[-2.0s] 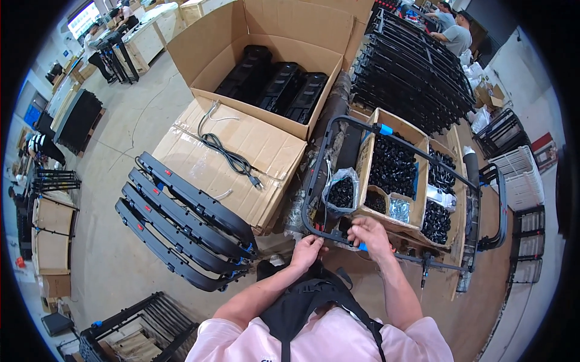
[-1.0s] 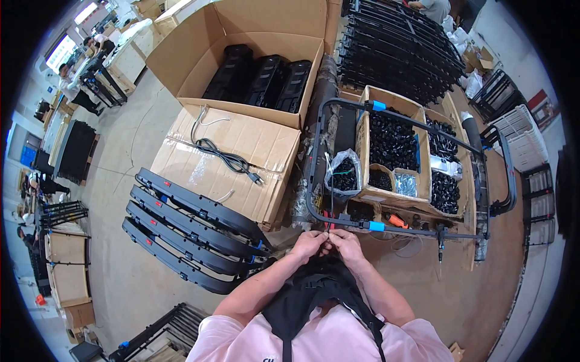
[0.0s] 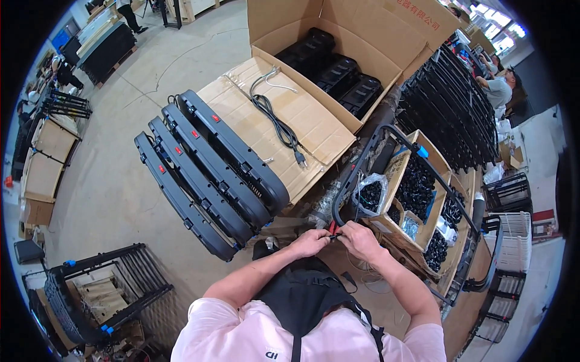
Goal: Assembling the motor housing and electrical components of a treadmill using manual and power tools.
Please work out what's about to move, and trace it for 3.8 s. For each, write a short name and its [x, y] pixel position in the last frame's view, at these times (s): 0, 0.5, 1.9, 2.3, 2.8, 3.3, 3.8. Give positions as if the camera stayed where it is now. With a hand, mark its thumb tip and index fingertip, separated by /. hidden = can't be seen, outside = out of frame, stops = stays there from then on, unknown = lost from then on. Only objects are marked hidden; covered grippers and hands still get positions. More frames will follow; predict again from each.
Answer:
red-handled pliers: [333, 226] [333, 226] [326, 229] [329, 267] [325, 262] [329, 265] [335, 258]
black power cord: [332, 236] [330, 236] [323, 240] [325, 242] [323, 237] [323, 232] [331, 218]
left hand: [328, 240]/[330, 238] [328, 239]/[330, 242] [320, 248]/[320, 251] [325, 250]/[325, 254] [325, 246]/[324, 252] [325, 244]/[326, 246] [329, 226]/[330, 227]
right hand: [343, 239]/[343, 234] [338, 239]/[337, 234] [318, 236]/[322, 234] [326, 277]/[331, 270] [323, 277]/[335, 262] [323, 284]/[340, 259] [325, 277]/[343, 253]

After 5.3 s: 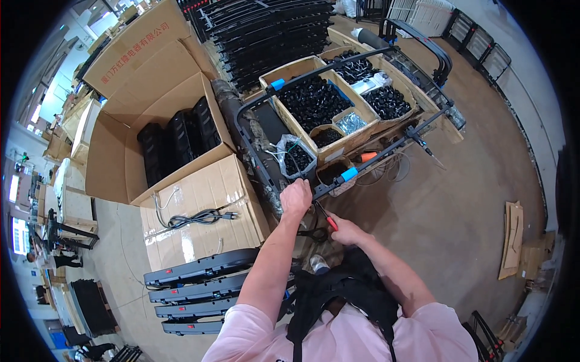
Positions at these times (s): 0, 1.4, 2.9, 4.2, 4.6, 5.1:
black vented plastic motor cover: [185, 137] [186, 136] [272, 143] [263, 146] stops
red-handled pliers: [328, 218] [318, 201] stops
left hand: [307, 181]/[302, 189] [194, 144]/[192, 147] [265, 164]/[256, 164] [343, 172]/[344, 169] [332, 192]/[337, 189] [338, 183]/[334, 187]
right hand: [333, 234]/[325, 212] [360, 203]/[357, 209] [296, 163]/[297, 159] [390, 144]/[387, 144] [380, 184]/[377, 187] [357, 164]/[356, 170]

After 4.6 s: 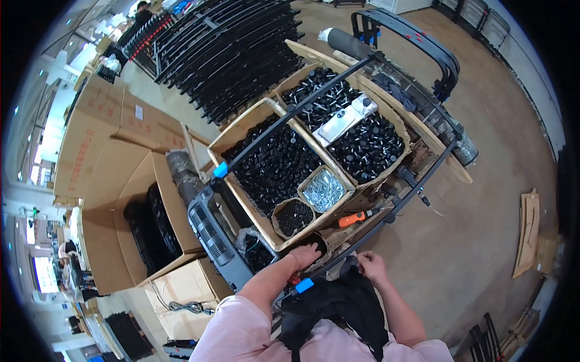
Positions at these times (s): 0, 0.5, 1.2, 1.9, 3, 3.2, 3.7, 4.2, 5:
orange pneumatic screwdriver: [353, 219] [357, 219] [389, 244] [365, 264] [272, 284] [253, 280] [214, 264] [200, 257] [198, 259]
handful of small black screws: hidden hidden [316, 248] [296, 249] [271, 270] [261, 269] [246, 262] hidden hidden
left hand: [312, 259]/[318, 255] [320, 246]/[318, 247] [323, 236]/[324, 244] [292, 235]/[299, 231] [253, 262]/[261, 259] [244, 261]/[251, 258] [230, 258]/[236, 252] [233, 260]/[241, 256] [238, 265]/[230, 261]
right hand: [360, 256]/[358, 258] [342, 218]/[342, 223] [381, 242]/[383, 231] [351, 263]/[353, 236] [276, 282]/[265, 260] [258, 280]/[246, 258] [219, 270]/[208, 249] [207, 264]/[196, 246] [206, 265]/[197, 247]

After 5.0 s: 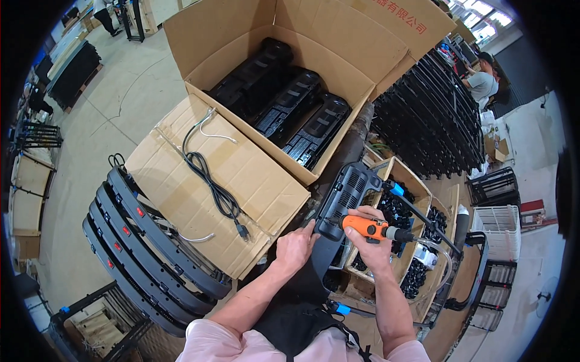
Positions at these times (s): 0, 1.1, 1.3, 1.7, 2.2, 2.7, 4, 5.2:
orange pneumatic screwdriver: [366, 227] [347, 221] [357, 227] [389, 278] [394, 311] [377, 330] [357, 331] [346, 318]
handful of small black screws: hidden [318, 262] [325, 278] [329, 283] [332, 305] [325, 310] hidden hidden
left hand: [318, 238]/[312, 224] [319, 246]/[327, 250] [328, 264]/[337, 267] [333, 267]/[340, 274] [338, 293]/[342, 296] [332, 292]/[334, 298] [283, 277]/[278, 263] [278, 271]/[280, 272]
right hand: [349, 230]/[360, 210] [332, 226]/[337, 210] [340, 232]/[350, 209] [372, 280]/[387, 260] [382, 314]/[394, 299] [363, 333]/[376, 319] [344, 330]/[359, 319] [332, 319]/[339, 307]

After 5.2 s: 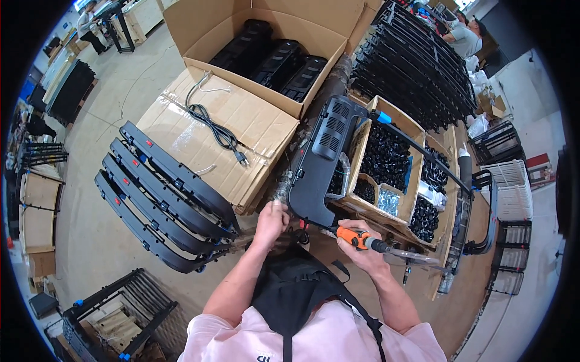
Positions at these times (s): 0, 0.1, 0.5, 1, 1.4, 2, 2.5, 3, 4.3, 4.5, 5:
orange pneumatic screwdriver: [354, 238] [356, 237] [364, 238] [355, 245] [353, 242] [331, 228] [328, 223] [362, 226] [315, 186] [314, 184] [349, 168]
handful of small black screws: hidden [280, 223] [294, 231] [311, 241] [312, 240] [311, 244] [309, 237] [308, 230] hidden hidden hidden
left hand: [280, 203]/[282, 207] [276, 204]/[285, 213] [307, 228]/[315, 232] [310, 223]/[318, 228] [310, 222]/[320, 227] [311, 230]/[319, 235] [311, 233]/[314, 237] [304, 209]/[313, 215] [309, 203]/[313, 209] [307, 202]/[311, 205] [303, 183]/[309, 189]
right hand: [340, 241]/[344, 225] [340, 241]/[344, 225] [346, 242]/[353, 222] [341, 249]/[350, 228] [337, 245]/[345, 225] [317, 232]/[319, 215] [315, 228]/[317, 211] [346, 232]/[354, 207] [303, 192]/[302, 176] [302, 191]/[300, 175] [332, 177]/[338, 151]

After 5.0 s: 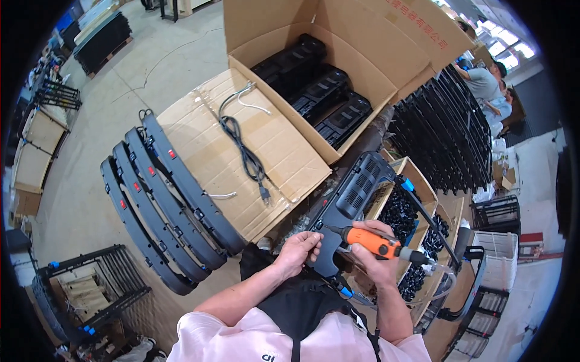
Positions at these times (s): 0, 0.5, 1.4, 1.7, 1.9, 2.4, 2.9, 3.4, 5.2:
orange pneumatic screwdriver: [372, 243] [418, 244] [435, 187] [426, 178] [422, 173] [418, 172] [418, 169] [429, 175] [417, 157]
handful of small black screws: hidden [363, 232] [393, 211] [389, 217] [385, 215] [383, 202] [383, 196] [383, 185] [374, 187]
left hand: [319, 234]/[323, 240] [367, 214]/[371, 222] [394, 196]/[400, 201] [395, 206]/[399, 209] [392, 205]/[395, 206] [385, 185]/[388, 192] [383, 179]/[390, 184] [379, 170]/[385, 172] [373, 169]/[378, 174]
right hand: [355, 248]/[367, 224] [403, 244]/[417, 227] [426, 185]/[433, 174] [417, 178]/[423, 167] [413, 174]/[417, 165] [408, 174]/[412, 167] [408, 172]/[412, 163] [419, 175]/[424, 163] [406, 158]/[411, 146]

